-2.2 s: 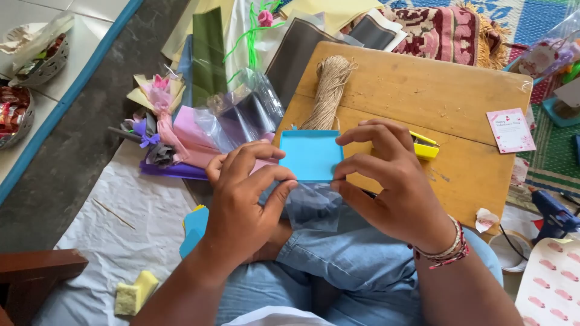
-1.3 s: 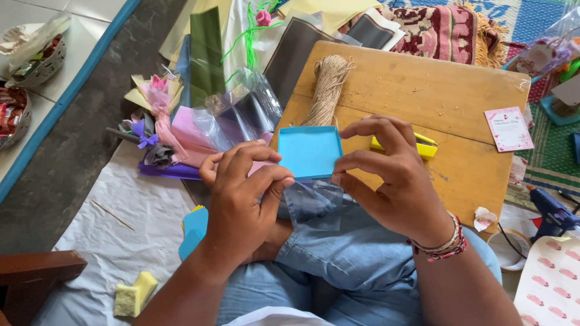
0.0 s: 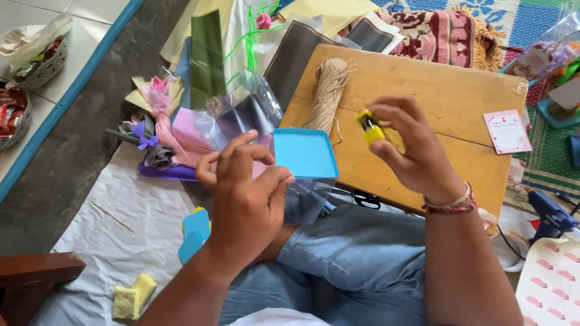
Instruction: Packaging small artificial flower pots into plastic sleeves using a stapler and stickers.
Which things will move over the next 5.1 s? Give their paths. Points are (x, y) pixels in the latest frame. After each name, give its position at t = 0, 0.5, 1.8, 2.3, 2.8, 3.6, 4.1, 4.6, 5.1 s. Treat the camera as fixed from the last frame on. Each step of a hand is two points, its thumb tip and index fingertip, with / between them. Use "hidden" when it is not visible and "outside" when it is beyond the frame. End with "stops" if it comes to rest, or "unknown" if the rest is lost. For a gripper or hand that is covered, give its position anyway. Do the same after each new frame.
clear plastic sleeve with blue paper base: (304, 168) (319, 164) (335, 161) (323, 158) (311, 155) (314, 186) (319, 173) stops
yellow stapler: (375, 129) (370, 155) (384, 167) (372, 156) (392, 146) (420, 137) stops
left hand: (285, 173)/(289, 182) (306, 173)/(309, 186) (266, 188)/(287, 178) (294, 176)/(305, 178) (297, 178)/(310, 181) (282, 154)/(287, 159) (301, 173)/(304, 153) (308, 178)/(305, 178) (301, 174)/(298, 175)
right hand: (372, 141)/(366, 114) (365, 178)/(352, 132) (360, 184)/(355, 178) (343, 165)/(340, 173) (361, 168)/(367, 131) (355, 200)/(342, 175) (334, 183)/(340, 181) (336, 183)/(338, 170) (344, 178)/(347, 163)

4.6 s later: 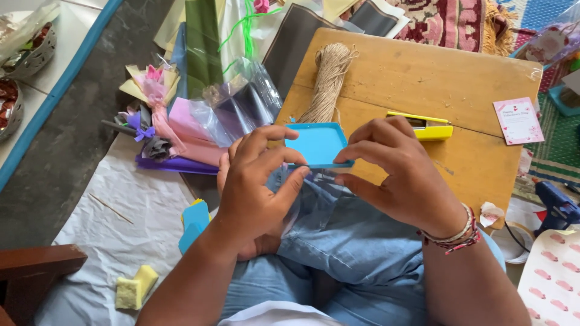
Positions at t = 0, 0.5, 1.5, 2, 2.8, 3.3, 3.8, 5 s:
clear plastic sleeve with blue paper base: (316, 163) (315, 162) (295, 145) (293, 144) (297, 140) (291, 138) (292, 139) (459, 61)
yellow stapler: (422, 128) (422, 128) (355, 153) (343, 155) (346, 155) (342, 153) (387, 127) (405, 136)
left hand: (305, 171)/(302, 172) (298, 167)/(295, 168) (276, 167)/(286, 173) (289, 164)/(297, 173) (295, 164)/(302, 175) (292, 159)/(297, 171) (302, 171)/(309, 143) (362, 150)/(355, 113)
right hand: (335, 177)/(337, 163) (343, 170)/(346, 155) (331, 171)/(331, 135) (312, 176)/(315, 155) (319, 162)/(318, 163) (317, 159)/(317, 155) (367, 141)/(382, 112) (446, 103)/(478, 63)

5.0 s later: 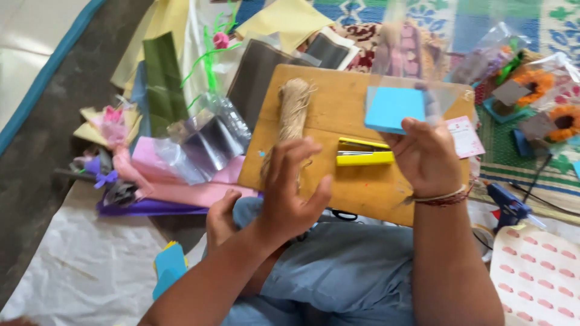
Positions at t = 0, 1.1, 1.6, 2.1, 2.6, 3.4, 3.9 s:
clear plastic sleeve with blue paper base: (403, 86) (388, 58) (390, 53) (387, 56) (385, 57) stops
red artificial tulip in a tan pot: hidden hidden (461, 120) (461, 120) (461, 120) (574, 85) (462, 111)
left hand: (330, 178)/(318, 144) (402, 97)/(360, 48) (399, 95)/(358, 47) (400, 95)/(359, 46) (402, 95)/(358, 48) (401, 96)/(355, 52) (392, 96)/(353, 57)
right hand: (399, 123)/(419, 86) (540, 94)/(552, 77) (441, 134)/(439, 125) (433, 132)/(446, 118) (424, 130)/(452, 107) (578, 94)/outside (471, 122)/(487, 85)

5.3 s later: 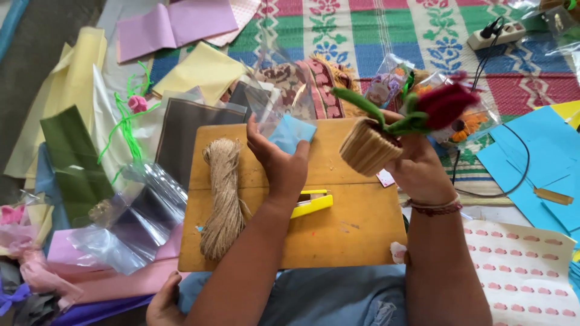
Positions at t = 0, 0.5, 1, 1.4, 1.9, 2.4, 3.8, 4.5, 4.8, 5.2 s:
clear plastic sleeve with blue paper base: (284, 109) (285, 105) (325, 121) (333, 126) (334, 124) (329, 126) (331, 128) (344, 126) stops
red artificial tulip in a tan pot: (403, 125) (383, 86) (482, 118) (492, 126) (465, 128) (406, 135) (397, 125) (382, 137) (379, 140) (376, 143)
left hand: (301, 146)/(253, 113) (292, 150)/(252, 113) (312, 154)/(288, 116) (329, 151)/(297, 127) (326, 149)/(295, 122) (325, 150)/(294, 119) (323, 156)/(299, 117) (326, 157)/(309, 122) stops
right hand: (384, 163)/(372, 113) (366, 104)/(356, 61) (474, 152)/(471, 83) (487, 150)/(469, 91) (420, 128)/(469, 101) (384, 142)/(403, 110) (400, 151)/(464, 90) (388, 154)/(409, 118) (388, 163)/(404, 128) (394, 162)/(389, 146)

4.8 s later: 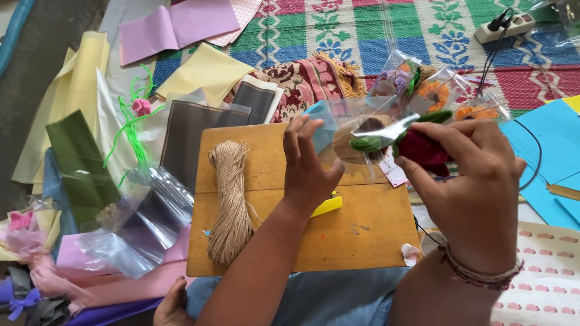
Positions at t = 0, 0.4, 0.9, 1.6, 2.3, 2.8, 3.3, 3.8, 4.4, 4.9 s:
clear plastic sleeve with blue paper base: (353, 129) (354, 130) (348, 129) (341, 133) (335, 124) (334, 129) (344, 134) (344, 140) (362, 148) (365, 145)
red artificial tulip in a tan pot: (391, 140) (389, 143) (379, 133) (368, 134) (385, 119) (378, 123) (368, 133) (365, 147) (368, 154) (367, 153)
left hand: (332, 161)/(322, 126) (333, 159)/(319, 125) (327, 154)/(311, 127) (333, 142)/(306, 129) (324, 137)/(295, 127) (327, 145)/(298, 130) (334, 149)/(302, 127) (337, 151)/(305, 114) (345, 155)/(329, 119) (337, 162)/(332, 131)
right hand: (401, 164)/(418, 128) (408, 163)/(402, 147) (370, 148)/(385, 154) (358, 152)/(359, 155) (359, 143)/(387, 141) (367, 155)/(381, 147) (374, 191)/(386, 161) (407, 196)/(399, 149) (401, 182)/(403, 153) (398, 178)/(407, 166)

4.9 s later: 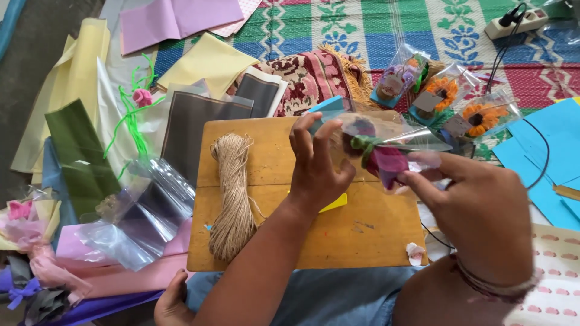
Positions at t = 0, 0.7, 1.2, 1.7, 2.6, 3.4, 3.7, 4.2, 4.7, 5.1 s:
clear plastic sleeve with blue paper base: (372, 140) (349, 113) (351, 118) (376, 135) (382, 137) (397, 149) (398, 152) (392, 152) (375, 135) (362, 126)
red artificial tulip in a tan pot: (373, 149) (344, 122) (348, 118) (366, 142) (380, 143) (377, 149) (383, 154) (376, 152) (363, 143) (360, 134)
left hand: (342, 158)/(339, 126) (353, 145)/(309, 107) (348, 140)/(309, 101) (350, 161)/(341, 113) (366, 164)/(352, 122) (371, 173)/(359, 130) (373, 178)/(361, 131) (375, 181)/(360, 131) (374, 171)/(346, 128) (370, 163)/(336, 122)
right hand: (406, 176)/(415, 163) (473, 105)/(467, 103) (404, 128)/(405, 118) (441, 148)/(442, 136) (428, 149)/(410, 128) (396, 177)/(385, 156) (404, 178)/(394, 165) (386, 170)/(387, 169) (379, 165)/(388, 148) (389, 107)/(396, 103)

